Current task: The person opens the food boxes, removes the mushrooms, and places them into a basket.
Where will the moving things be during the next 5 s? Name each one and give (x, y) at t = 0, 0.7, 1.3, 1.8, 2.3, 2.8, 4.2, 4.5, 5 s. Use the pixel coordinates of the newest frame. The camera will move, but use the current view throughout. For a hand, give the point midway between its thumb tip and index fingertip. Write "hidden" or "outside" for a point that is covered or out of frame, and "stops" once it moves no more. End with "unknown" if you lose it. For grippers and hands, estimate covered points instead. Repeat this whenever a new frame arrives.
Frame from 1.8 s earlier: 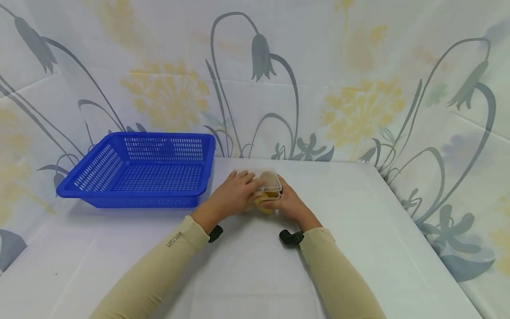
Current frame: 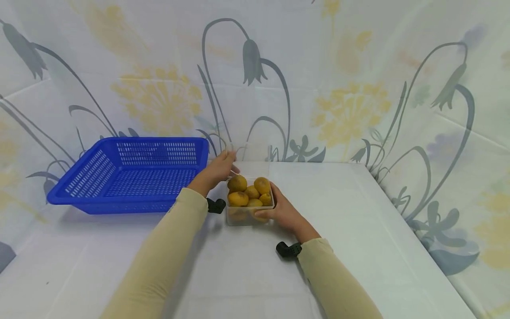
yellow-brown mushroom: (238, 198) (238, 198) (238, 198) (238, 198) (238, 198) (239, 198) (231, 185) (219, 177) (194, 168)
left hand: (239, 156) (237, 167) (231, 156) (232, 161) (238, 175) (246, 189) (240, 180) (226, 167) (199, 156)

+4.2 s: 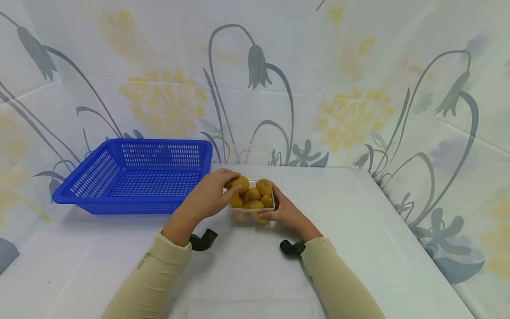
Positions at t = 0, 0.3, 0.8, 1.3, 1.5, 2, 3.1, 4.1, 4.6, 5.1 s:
yellow-brown mushroom: (235, 187) (223, 179) (199, 169) (183, 173) (182, 178) (181, 185) (192, 187) stops
left hand: (243, 183) (230, 169) (204, 158) (190, 160) (188, 165) (189, 175) (194, 176) (218, 176) (233, 183) (239, 185)

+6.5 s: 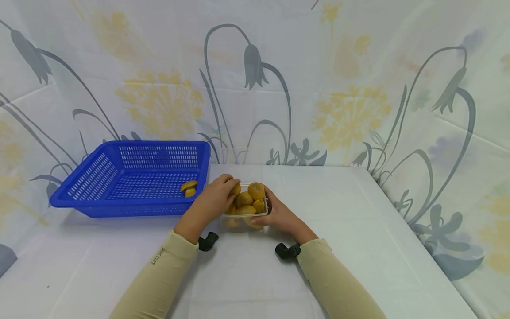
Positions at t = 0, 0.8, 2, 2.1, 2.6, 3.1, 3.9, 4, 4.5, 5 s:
yellow-brown mushroom: (235, 189) (230, 181) (187, 169) (184, 170) (176, 180) (177, 186) (173, 193) stops
left hand: (241, 189) (235, 178) (186, 157) (183, 157) (178, 168) (179, 177) (182, 178) (184, 178) (196, 176) (206, 175)

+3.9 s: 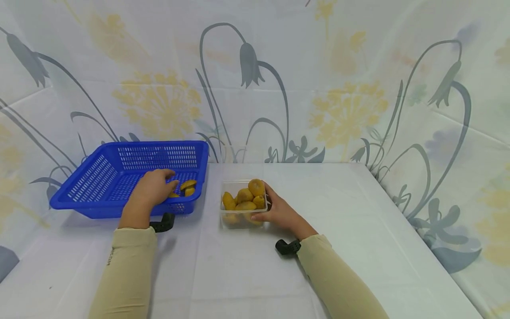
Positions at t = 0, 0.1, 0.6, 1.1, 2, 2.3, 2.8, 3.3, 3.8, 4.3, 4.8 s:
clear plastic food box with hinged lid: (243, 205) (243, 205) (243, 205) (243, 205) (243, 205) (243, 206) (238, 210) (235, 212) stops
yellow-brown mushroom: (257, 187) (257, 187) (257, 187) (257, 187) (257, 187) (257, 187) (257, 187) (257, 187) (249, 196) stops
left hand: (180, 178) (183, 177) (194, 175) (204, 175) (224, 177) (230, 178) (243, 186) (251, 192) (251, 195) stops
right hand: (257, 197) (257, 198) (256, 197) (257, 197) (257, 197) (256, 198) (251, 202) (248, 205) (245, 206) stops

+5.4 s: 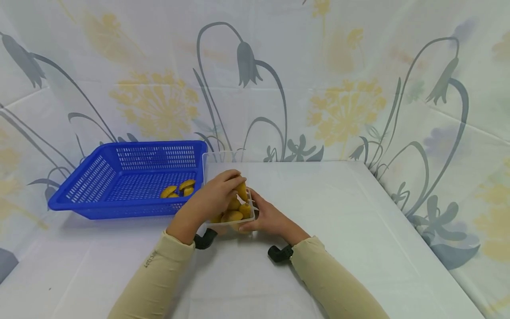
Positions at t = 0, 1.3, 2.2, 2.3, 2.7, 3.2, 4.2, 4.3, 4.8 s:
clear plastic food box with hinged lid: (232, 213) (245, 203) stops
yellow-brown mushroom: (241, 189) (203, 166) (170, 173) (166, 175) (156, 186) (150, 190) (158, 193) (158, 193) hidden
left hand: (244, 186) (201, 162) (170, 164) (168, 166) (160, 175) (155, 182) (168, 179) (172, 177) (185, 173)
right hand: (244, 206) (260, 195) stops

